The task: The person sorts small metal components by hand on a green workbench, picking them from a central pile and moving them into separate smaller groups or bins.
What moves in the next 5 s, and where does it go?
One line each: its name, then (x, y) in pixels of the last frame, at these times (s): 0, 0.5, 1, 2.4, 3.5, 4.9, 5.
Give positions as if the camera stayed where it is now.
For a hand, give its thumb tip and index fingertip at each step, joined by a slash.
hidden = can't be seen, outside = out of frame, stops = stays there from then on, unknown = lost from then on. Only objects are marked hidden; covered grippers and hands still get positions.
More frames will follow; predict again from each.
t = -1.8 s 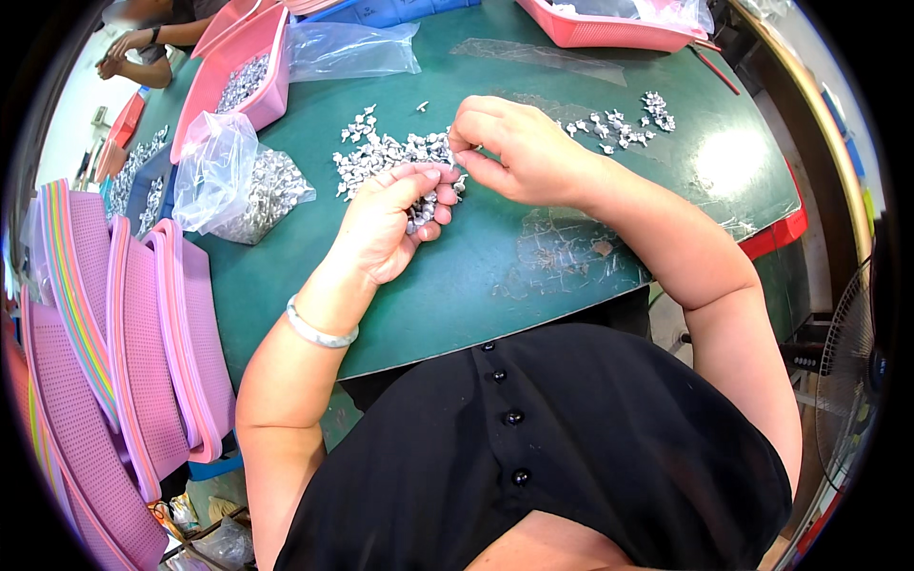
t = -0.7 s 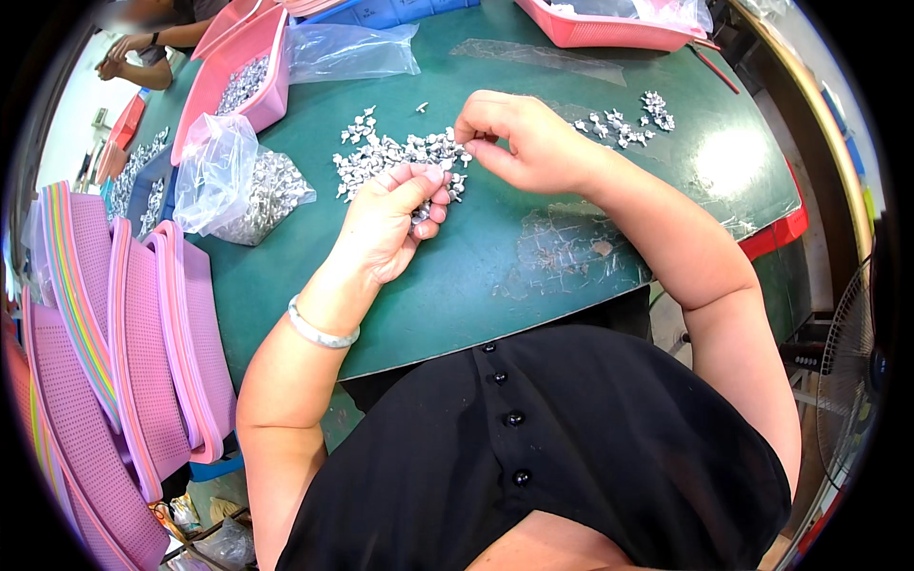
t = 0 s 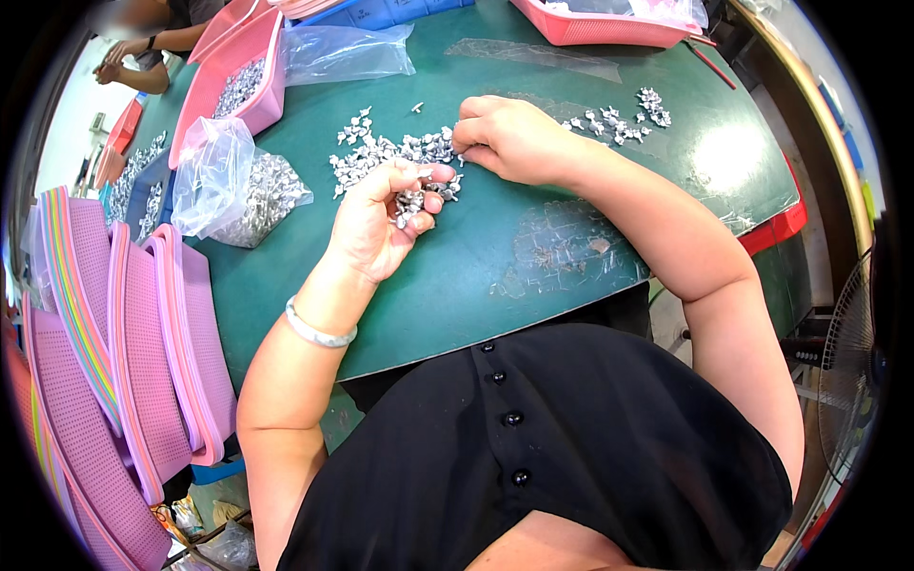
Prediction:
left hand: (411, 168)/(415, 174) (420, 167)/(437, 173) (433, 168)/(443, 178) (405, 167)/(404, 174) (406, 165)/(418, 170) (437, 173)/(441, 182) (438, 174)/(441, 181)
right hand: (470, 153)/(466, 146) (466, 152)/(465, 143) (463, 160)/(458, 150) (481, 153)/(474, 149) (492, 165)/(489, 159) (473, 134)/(467, 127) (475, 127)/(470, 121)

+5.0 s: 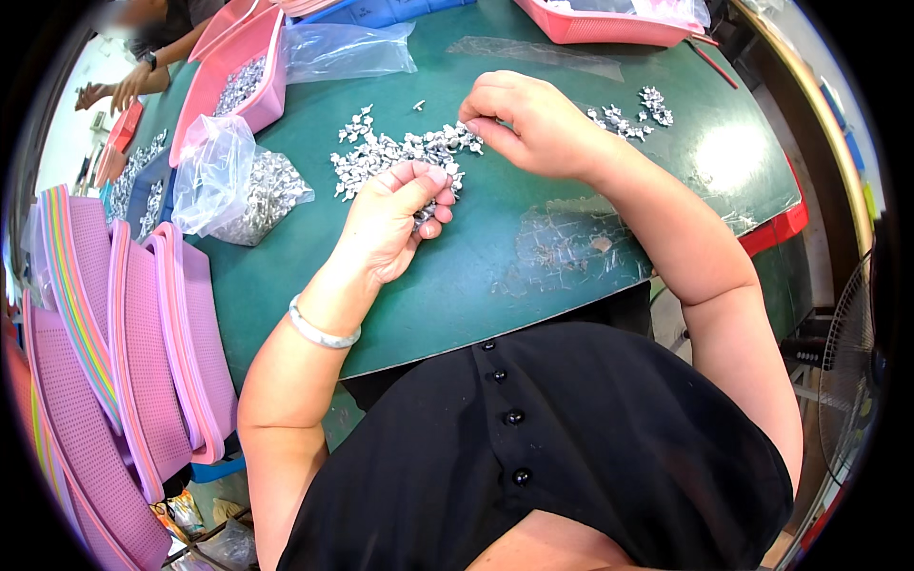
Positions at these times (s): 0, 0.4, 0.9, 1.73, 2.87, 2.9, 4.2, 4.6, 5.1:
handful of small silver metal parts: (424, 213) (421, 210) (417, 206) (427, 211) (400, 196) (389, 190) hidden hidden hidden
small silver metal part: hidden hidden hidden hidden hidden hidden (456, 133) (449, 155) (444, 159)
left hand: (440, 172)/(443, 179) (432, 173)/(433, 180) (420, 168)/(433, 172) (440, 168)/(450, 176) (401, 161)/(403, 168) (392, 155)/(394, 163) (429, 147)/(441, 152) (437, 157)/(450, 169) (430, 158)/(445, 171)
right hand: (477, 126)/(472, 119) (491, 137)/(485, 132) (480, 142)/(481, 136) (465, 138)/(465, 132) (474, 135)/(473, 129) (475, 135)/(473, 129) (466, 132)/(469, 123) (462, 154)/(462, 141) (460, 158)/(463, 146)

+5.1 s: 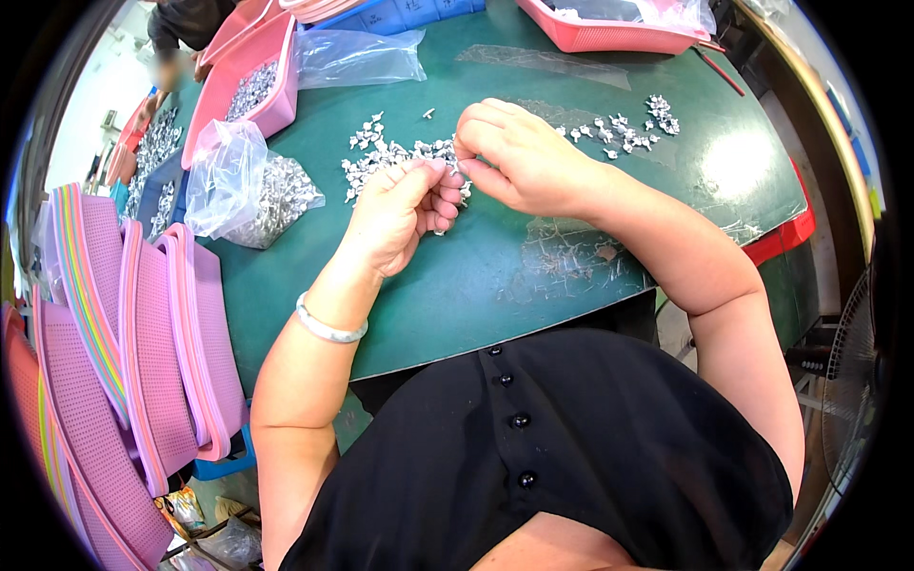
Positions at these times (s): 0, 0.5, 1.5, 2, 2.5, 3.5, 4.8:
left hand: (439, 166)/(454, 179) (439, 169)/(449, 179) (431, 163)/(444, 172) (442, 166)/(441, 161) stops
right hand: (469, 166)/(471, 155) (477, 157)/(469, 143) (470, 166)/(466, 156) (461, 172)/(461, 160) (464, 173)/(462, 160) (460, 178)/(458, 168) (466, 166)/(466, 155)

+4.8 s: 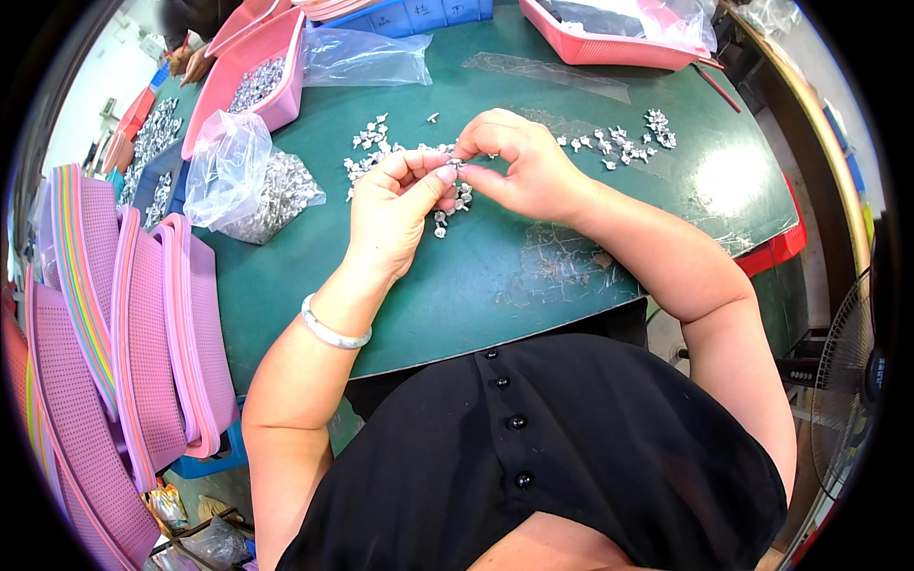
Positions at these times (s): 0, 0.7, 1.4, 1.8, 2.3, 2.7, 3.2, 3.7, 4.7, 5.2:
left hand: (448, 172)/(447, 158) (447, 170)/(447, 157) (441, 167)/(447, 158) (441, 168)/(449, 157) (443, 168)/(452, 160) (445, 169)/(451, 160) (446, 168)/(453, 161) (442, 167)/(453, 162) (441, 168)/(460, 175) (445, 172)/(462, 178)

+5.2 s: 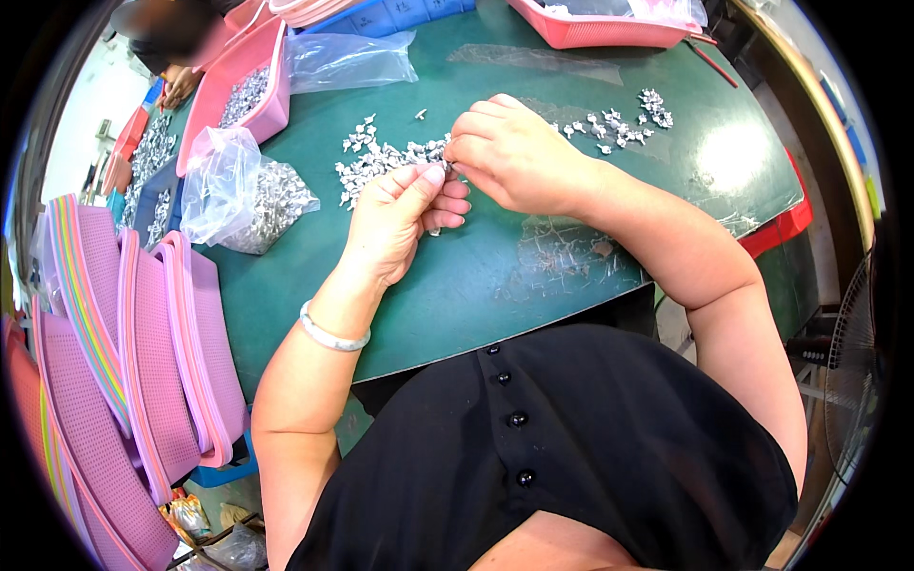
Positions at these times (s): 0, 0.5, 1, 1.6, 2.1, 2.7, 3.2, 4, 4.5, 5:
right hand: (468, 168)/(456, 157) (462, 169)/(449, 151) (464, 168)/(456, 154) (466, 166)/(460, 155) (569, 115)/(568, 111) (499, 136)/(494, 133) (492, 136)/(494, 130) (459, 163)/(463, 151) (457, 147)/(464, 141) (491, 113)/(487, 109)

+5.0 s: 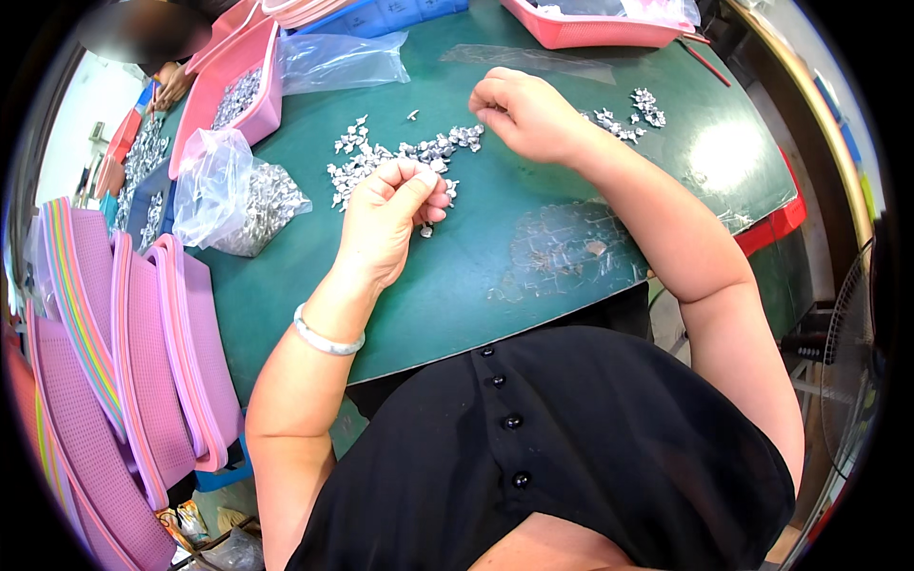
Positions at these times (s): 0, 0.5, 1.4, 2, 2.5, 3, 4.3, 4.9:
small silver metal part: hidden hidden (485, 162) (485, 162) (485, 162) (485, 162) (443, 168) hidden
left hand: (426, 173)/(434, 177) (410, 179)/(412, 179) (419, 174)/(429, 173) (427, 175)/(448, 174) (433, 174)/(436, 175) (434, 180)/(432, 180) (430, 172)/(442, 180) (433, 175)/(439, 177)
right hand: (483, 114)/(480, 109) (482, 138)/(477, 133) (481, 143)/(482, 135) (450, 157)/(461, 147) (461, 135)/(465, 131) (494, 150)/(494, 145) (464, 164)/(459, 157) (471, 151)/(461, 144)

